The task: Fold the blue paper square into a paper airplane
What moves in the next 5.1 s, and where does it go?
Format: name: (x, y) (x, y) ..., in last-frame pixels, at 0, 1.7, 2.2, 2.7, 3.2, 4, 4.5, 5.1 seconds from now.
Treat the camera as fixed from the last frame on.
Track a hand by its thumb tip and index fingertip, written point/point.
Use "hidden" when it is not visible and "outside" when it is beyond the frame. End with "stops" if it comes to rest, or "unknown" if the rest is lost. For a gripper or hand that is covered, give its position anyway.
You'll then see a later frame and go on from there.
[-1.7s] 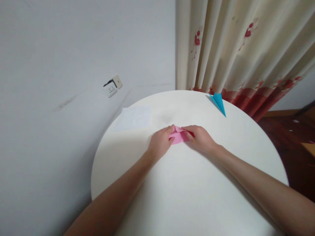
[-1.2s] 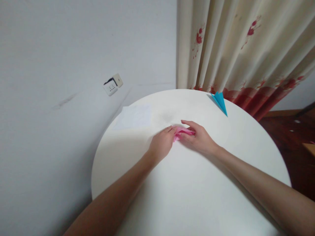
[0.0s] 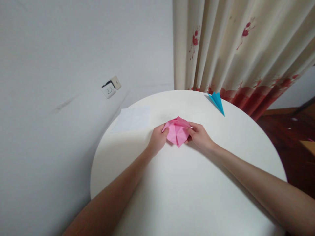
left hand: (170, 128)/(173, 130) (182, 138)/(179, 132) (173, 125)/(174, 128) (174, 131)/(175, 127) (175, 128)/(178, 131) (180, 132)/(179, 129) (175, 127)/(176, 127) (171, 123)/(172, 122)
right hand: (183, 127)/(178, 126) (180, 129)/(181, 135) (177, 139)/(179, 139) (183, 128)/(188, 131) (182, 127)/(184, 131) (180, 131)/(187, 136) (178, 134)/(180, 138) (179, 133)/(181, 136)

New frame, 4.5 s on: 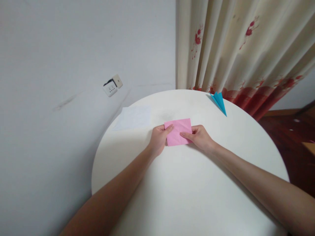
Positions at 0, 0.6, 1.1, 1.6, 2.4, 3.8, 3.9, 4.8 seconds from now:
pink origami paper: (178, 132) (180, 130) (175, 127) (178, 130) (186, 125) (179, 123) stops
left hand: (177, 126)/(177, 127) (173, 122)/(174, 122) (176, 125)/(176, 126) (179, 129)/(176, 132) (180, 131)/(179, 134) (173, 125)/(168, 117) (173, 124)/(169, 118) (168, 122)/(171, 123)
right hand: (180, 133)/(181, 137) (181, 132)/(182, 136) (179, 133)/(179, 138) (183, 127)/(184, 133) (190, 121)/(193, 128) (189, 121)/(188, 118) (189, 121)/(188, 119) (192, 123)/(188, 122)

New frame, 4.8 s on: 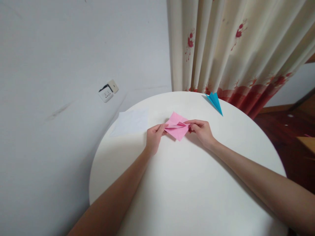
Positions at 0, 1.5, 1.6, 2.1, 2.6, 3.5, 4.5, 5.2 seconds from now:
pink origami paper: (177, 126) (176, 125) (176, 124) (176, 127) (182, 139) (175, 133) (177, 136) (184, 123)
left hand: (166, 125)/(168, 125) (177, 131)/(157, 114) (174, 130)/(164, 116) (171, 129)/(170, 126) (181, 138)/(183, 137) (178, 133)/(178, 135) (180, 136)/(179, 142) (179, 133)/(176, 127)
right hand: (190, 125)/(185, 124) (183, 127)/(184, 118) (183, 127)/(183, 119) (184, 127)/(184, 125) (181, 130)/(186, 130) (178, 132)/(184, 142) (180, 134)/(188, 144) (186, 124)/(191, 133)

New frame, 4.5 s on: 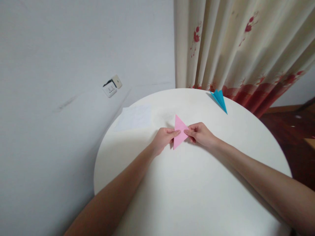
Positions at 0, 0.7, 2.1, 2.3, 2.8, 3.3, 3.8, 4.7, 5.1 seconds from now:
pink origami paper: (179, 132) (187, 120) (181, 131) (179, 130) (178, 140) (177, 139) (178, 137) (176, 138) (179, 139)
left hand: (183, 132)/(182, 138) (182, 130)/(179, 124) (181, 127)/(182, 123) (179, 126)/(183, 126) (178, 126)/(184, 137) (173, 120)/(175, 127) (170, 120)/(178, 125) (170, 120)/(177, 125) (174, 121)/(183, 127)
right hand: (182, 130)/(191, 140) (189, 120)/(193, 130) (182, 137)/(184, 139) (185, 138)/(189, 140) (180, 143)/(188, 147) (178, 135)/(181, 143) (181, 132)/(184, 141) (179, 134)/(182, 144) (179, 134)/(185, 145)

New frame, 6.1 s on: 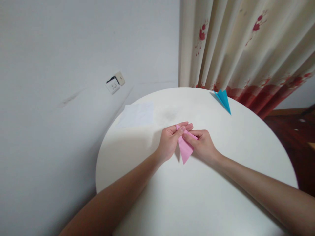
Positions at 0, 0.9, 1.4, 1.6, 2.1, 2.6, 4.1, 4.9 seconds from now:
pink origami paper: (186, 144) (186, 146) (186, 145) (187, 143) (183, 138) (183, 139) (184, 139) (183, 130)
left hand: (186, 128)/(188, 124) (168, 115)/(176, 120) (176, 118)/(181, 125) (179, 121)/(184, 125) (184, 126)/(184, 135) (181, 125)/(180, 132) (180, 125)/(178, 133) (185, 127)/(183, 135)
right hand: (183, 133)/(188, 145) (182, 137)/(190, 148) (183, 136)/(189, 146) (184, 133)/(187, 143) (184, 129)/(186, 140) (185, 131)/(187, 141) (184, 132)/(187, 142) (188, 126)/(187, 132)

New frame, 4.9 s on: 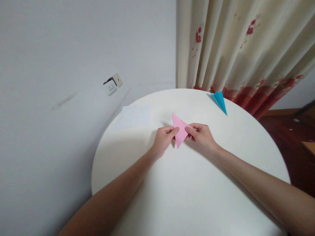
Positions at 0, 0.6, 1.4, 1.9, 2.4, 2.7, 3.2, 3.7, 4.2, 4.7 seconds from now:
pink origami paper: (180, 130) (186, 123) (180, 130) (180, 128) (178, 126) (183, 125) (189, 123) (188, 124) (183, 130) (186, 135)
left hand: (181, 127)/(180, 135) (189, 137)/(186, 140) (182, 132)/(184, 136) (179, 128)/(176, 137) (176, 125)/(174, 137) (182, 129)/(183, 139) (185, 133)/(192, 129) (185, 134)/(186, 124) (181, 133)/(182, 122) (180, 133)/(184, 126)
right hand: (184, 126)/(184, 132) (191, 122)/(191, 127) (186, 126)/(187, 132) (186, 127)/(186, 132) (192, 122)/(192, 123) (182, 129)/(183, 133) (182, 129)/(186, 133) (184, 129)/(187, 133) (185, 135)/(187, 139) (191, 135)/(192, 140)

